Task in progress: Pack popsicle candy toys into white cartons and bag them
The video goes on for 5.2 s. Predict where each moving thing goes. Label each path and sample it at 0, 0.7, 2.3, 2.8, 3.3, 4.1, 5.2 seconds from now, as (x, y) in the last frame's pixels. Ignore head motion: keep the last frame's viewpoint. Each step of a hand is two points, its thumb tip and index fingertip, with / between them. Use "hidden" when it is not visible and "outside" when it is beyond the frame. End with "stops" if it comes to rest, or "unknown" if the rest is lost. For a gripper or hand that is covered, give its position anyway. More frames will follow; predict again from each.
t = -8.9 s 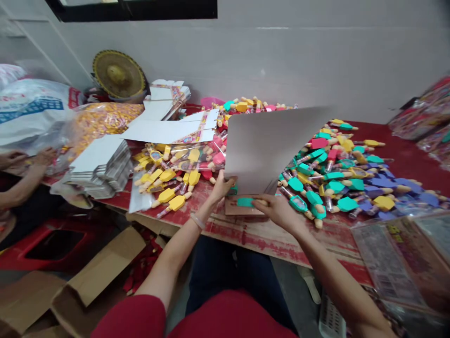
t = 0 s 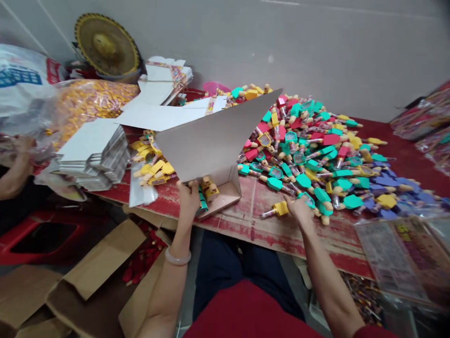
white carton with printed lid: (214, 167) (217, 166) (204, 175) (213, 165) (231, 169) (231, 163) (228, 161)
yellow popsicle toy: (281, 208) (231, 204) (229, 197) stops
red popsicle toy: hidden hidden hidden (253, 157) (289, 171) (253, 182) (236, 177)
left hand: (208, 180)/(201, 181) (213, 177)/(206, 179) (200, 184)/(192, 186) (211, 172)/(202, 177) (225, 177)/(218, 177) (246, 190)/(247, 183) (239, 189)/(245, 178)
right hand: (293, 194)/(304, 196) (262, 202)/(257, 200) (247, 121)/(257, 108) (257, 156)/(253, 148) (293, 171)/(287, 165) (257, 184)/(258, 177) (248, 176)/(250, 173)

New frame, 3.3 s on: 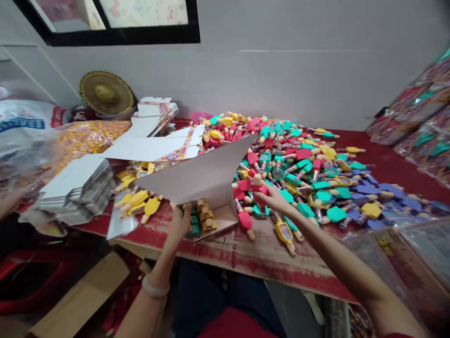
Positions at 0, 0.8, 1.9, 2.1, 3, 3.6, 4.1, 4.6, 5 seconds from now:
white carton with printed lid: (207, 193) (205, 188) (202, 187) (204, 186) (204, 184) (204, 181) (205, 186) (209, 188) (209, 187)
red popsicle toy: (259, 192) (226, 206) (212, 201) (213, 203) hidden hidden (215, 201) stops
red popsicle toy: hidden hidden hidden hidden (231, 203) (222, 199) (225, 198) stops
left hand: (201, 202)/(195, 203) (219, 215)/(223, 207) (213, 214)/(221, 202) (217, 212)/(223, 200) (226, 199)/(230, 200) (226, 200)/(231, 198) (202, 202)/(193, 199) stops
right hand: (266, 191)/(262, 185) (233, 206)/(234, 200) (225, 199)/(228, 196) (233, 198)/(234, 192) (258, 211)/(248, 209) (237, 198)/(233, 197) (237, 187)/(236, 187) (258, 187)/(262, 185) (276, 186)/(285, 182)

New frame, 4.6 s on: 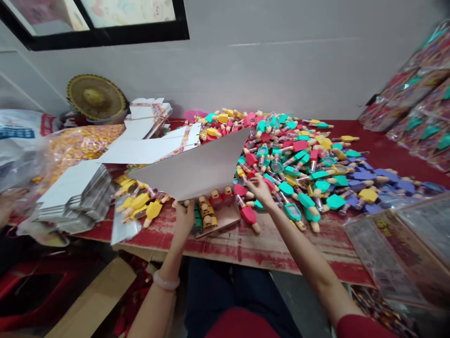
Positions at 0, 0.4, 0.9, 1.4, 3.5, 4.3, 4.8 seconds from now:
red popsicle toy: (266, 185) (267, 181) (232, 210) (229, 213) (218, 205) stops
purple popsicle toy: hidden hidden hidden hidden (328, 209) (222, 218) (221, 216)
right hand: (258, 181)/(262, 179) (276, 179)/(284, 175) (243, 213)/(242, 200) (236, 207)/(239, 205) (326, 203)/(333, 197) (243, 219)/(237, 213) (275, 215)/(272, 208)

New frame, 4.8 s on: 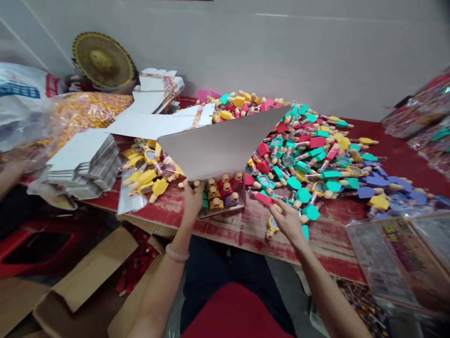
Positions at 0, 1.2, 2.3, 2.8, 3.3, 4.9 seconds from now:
white carton with printed lid: (219, 169) (219, 170) (218, 171) (218, 171) (224, 207) (217, 196)
red popsicle toy: hidden (263, 182) (239, 195) (240, 196) hidden hidden
left hand: (214, 183)/(206, 182) (212, 183)/(203, 184) (214, 183)/(206, 182) (211, 172)/(206, 171) (217, 238)/(214, 230) (227, 184)/(222, 177)
right hand: (282, 206)/(279, 199) (281, 173)/(281, 174) (252, 201)/(257, 202) (248, 195)/(254, 187) (263, 227)/(261, 222) (233, 179)/(234, 172)

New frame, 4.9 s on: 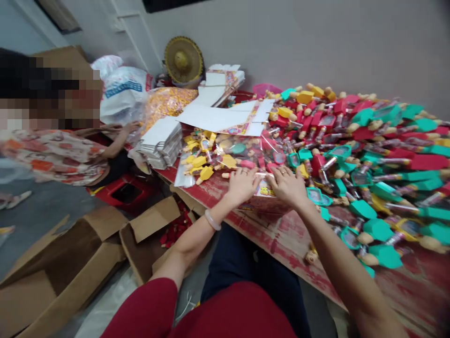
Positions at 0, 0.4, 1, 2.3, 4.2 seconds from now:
white carton with printed lid: (263, 191) (267, 202) (273, 222) (279, 221) (279, 221)
clear plastic bag: (184, 177) (184, 177) (186, 186) (246, 170) (338, 207)
left hand: (272, 181)/(267, 173) (256, 227)/(263, 216) (194, 176)/(192, 176) (290, 158)/(282, 159) (244, 30)/(275, 65)

